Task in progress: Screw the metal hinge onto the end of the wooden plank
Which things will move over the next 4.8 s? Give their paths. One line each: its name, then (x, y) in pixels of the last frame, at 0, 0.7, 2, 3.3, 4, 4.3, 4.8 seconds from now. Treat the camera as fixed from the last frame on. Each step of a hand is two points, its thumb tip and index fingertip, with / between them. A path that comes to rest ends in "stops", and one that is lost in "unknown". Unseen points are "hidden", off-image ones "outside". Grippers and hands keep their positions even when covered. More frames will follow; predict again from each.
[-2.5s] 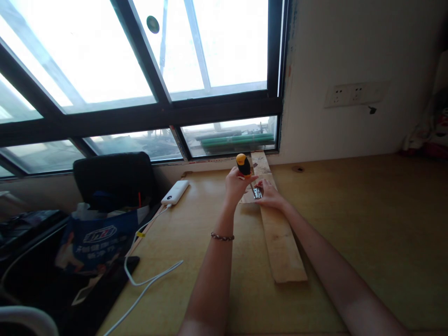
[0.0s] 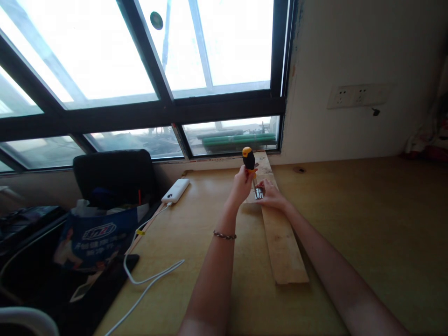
yellow and black screwdriver: (251, 166) (234, 175) (235, 177) (258, 166) (252, 167) (246, 168) (251, 169)
left hand: (255, 173)/(254, 169) (244, 170)/(242, 172) (247, 177)/(247, 181) (263, 177)/(259, 167) (260, 178)/(256, 172) (257, 174)/(253, 174) (262, 176)/(251, 168)

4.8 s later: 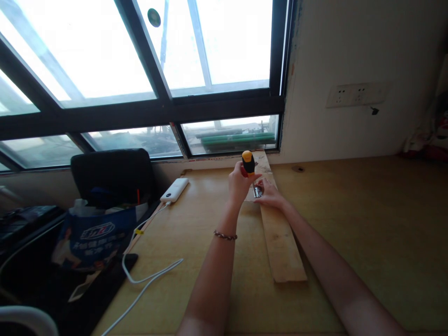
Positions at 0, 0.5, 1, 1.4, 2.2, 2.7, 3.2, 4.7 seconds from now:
left hand: (260, 175)/(249, 167) (258, 175)/(254, 169) (256, 173)/(253, 168) (256, 172)/(248, 173) (256, 173)/(252, 172) (253, 176)/(248, 170) (256, 175)/(246, 175) (251, 178)/(243, 168)

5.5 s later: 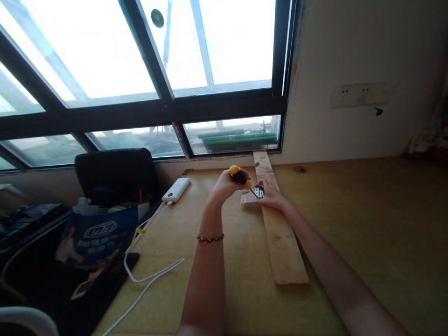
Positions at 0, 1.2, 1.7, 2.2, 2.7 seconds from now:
yellow and black screwdriver: (242, 179) (234, 169) (245, 170) (247, 172) (249, 173)
left hand: (250, 187)/(248, 176) (243, 169)/(236, 166) (254, 172)/(247, 169) (256, 175)/(249, 172) (255, 178)/(249, 172)
right hand: (257, 202)/(257, 186) (261, 199)/(265, 180) (263, 197)/(265, 180) stops

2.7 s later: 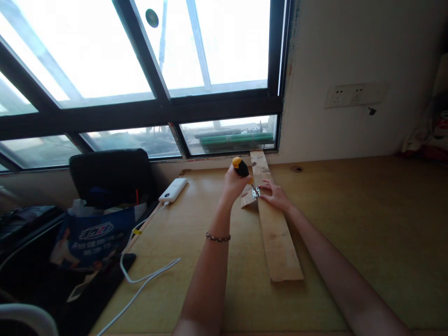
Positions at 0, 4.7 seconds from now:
yellow and black screwdriver: (244, 173) outside
left hand: (250, 177)/(244, 171) outside

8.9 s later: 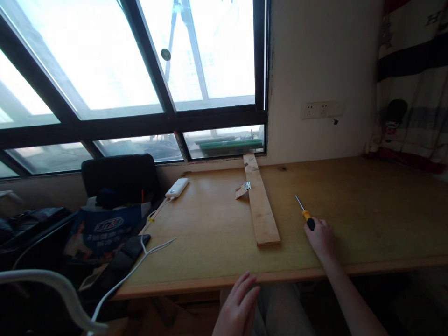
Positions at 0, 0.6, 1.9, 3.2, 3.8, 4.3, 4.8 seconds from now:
small wood block with metal hinge: (242, 190) (242, 190) (240, 189) (254, 180) stops
left hand: (252, 304)/(261, 290) (248, 307)/(256, 293) (242, 197)/(241, 193) (249, 195)/(247, 188) stops
right hand: (307, 224)/(310, 220) (308, 225)/(311, 220) (264, 193)/(261, 188) (271, 189)/(269, 185) (266, 191)/(263, 186) (265, 192)/(263, 185) (266, 191)/(269, 183)

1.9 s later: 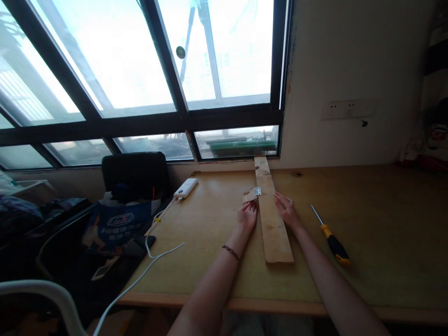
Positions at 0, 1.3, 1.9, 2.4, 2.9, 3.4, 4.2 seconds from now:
small wood block with metal hinge: (250, 196) (265, 187) (266, 187) (266, 187) (266, 188) (266, 188) (255, 186)
left hand: (252, 204)/(251, 200) (260, 203)/(257, 195) (260, 203)/(255, 193) (260, 203)/(256, 193) (260, 204)/(256, 193) (274, 205)/(277, 202) (262, 200)/(258, 191)
right hand: (276, 202)/(273, 196) (284, 198)/(282, 192) (279, 201)/(276, 193) (277, 201)/(276, 193) (279, 200)/(282, 191) (278, 200)/(282, 189) (276, 200)/(282, 187)

